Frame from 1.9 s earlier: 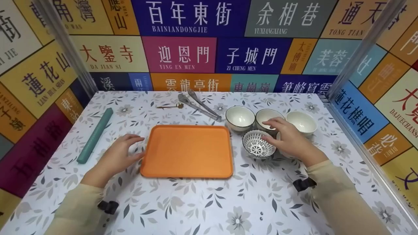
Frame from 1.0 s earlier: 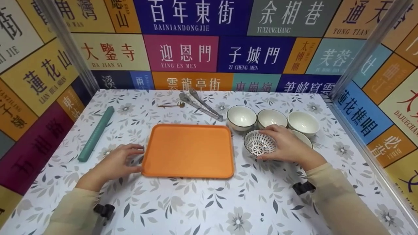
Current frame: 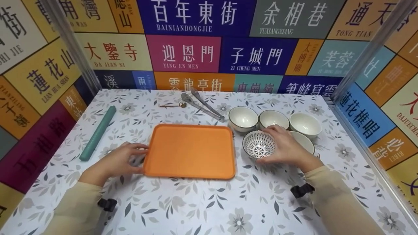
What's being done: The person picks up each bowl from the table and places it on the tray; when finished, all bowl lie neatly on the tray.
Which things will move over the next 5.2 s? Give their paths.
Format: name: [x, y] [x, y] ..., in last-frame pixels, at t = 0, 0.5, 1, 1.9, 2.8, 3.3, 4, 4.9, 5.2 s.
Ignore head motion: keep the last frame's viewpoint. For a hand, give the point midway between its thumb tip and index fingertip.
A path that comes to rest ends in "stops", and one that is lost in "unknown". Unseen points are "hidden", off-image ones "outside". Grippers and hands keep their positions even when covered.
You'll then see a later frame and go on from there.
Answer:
black-and-white patterned bowl: [259, 146] [240, 144] [212, 143] [174, 136] [167, 131] stops
right hand: [264, 141] [245, 142] [216, 139] [180, 132] [175, 127] [198, 132] [236, 140] [281, 139] [292, 140]

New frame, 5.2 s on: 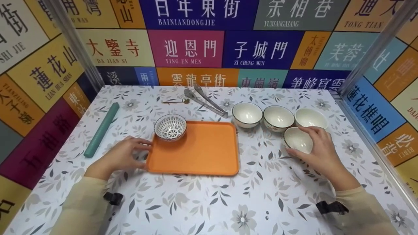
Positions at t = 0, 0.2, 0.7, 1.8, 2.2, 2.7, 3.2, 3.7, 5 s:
cream bowl with dark rim: [300, 142] [301, 142] [301, 142] [293, 145] [271, 146] [232, 156] [194, 156] [174, 158] [175, 157]
right hand: [297, 136] [302, 137] [306, 139] [299, 142] [278, 144] [240, 153] [202, 152] [183, 154] [221, 139]

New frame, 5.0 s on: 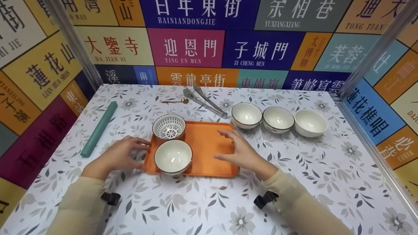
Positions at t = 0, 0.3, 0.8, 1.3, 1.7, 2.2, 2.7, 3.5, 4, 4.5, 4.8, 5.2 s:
plain white bowl: [311, 123] [311, 123] [311, 123] [311, 123] [311, 123] [311, 123] [311, 124] [313, 130] [313, 131] [284, 130] [259, 129] [225, 133]
right hand: [220, 140] [247, 133] [281, 124] [306, 120] [316, 119] [319, 121] [319, 122] [320, 127] [320, 128] [292, 128] [267, 127] [233, 130]

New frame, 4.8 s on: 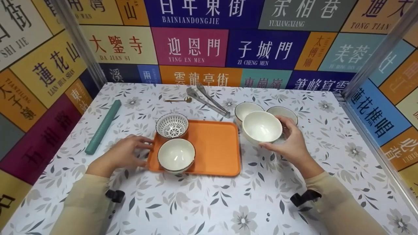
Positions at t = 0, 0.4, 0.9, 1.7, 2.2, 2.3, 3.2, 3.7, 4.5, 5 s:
plain white bowl: [262, 128] [228, 132] [211, 134] [207, 135] stops
cream bowl with dark rim: [283, 116] [283, 116] [283, 116] [283, 116] [283, 116] [283, 116] [281, 120] [282, 119] [285, 124] [280, 132]
right hand: [270, 127] [236, 129] [220, 130] [219, 132] [243, 128] [251, 126] [292, 118] [290, 115] [291, 120] [285, 128]

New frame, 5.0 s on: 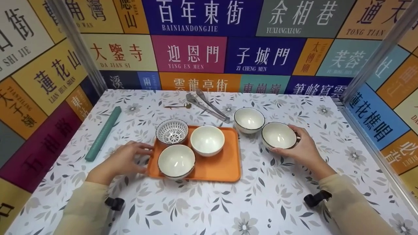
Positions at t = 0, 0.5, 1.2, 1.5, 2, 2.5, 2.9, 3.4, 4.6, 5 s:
cream bowl with dark rim: [279, 136] [257, 148] [236, 161] [232, 165] stops
cream bowl with dark rim: [249, 120] [249, 120] [249, 120] [249, 120] [249, 120] [249, 120] [249, 120] [249, 120] [246, 124] [239, 128]
right hand: [284, 133] [263, 145] [241, 158] [238, 162] [239, 159] [254, 134] [263, 122] [260, 116] [253, 120] [246, 124]

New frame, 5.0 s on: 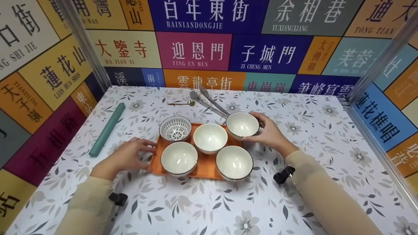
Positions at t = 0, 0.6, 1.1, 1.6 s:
cream bowl with dark rim: [242, 126] [238, 127] [236, 128] [234, 128]
right hand: [250, 122] [245, 123] [243, 124] [241, 125]

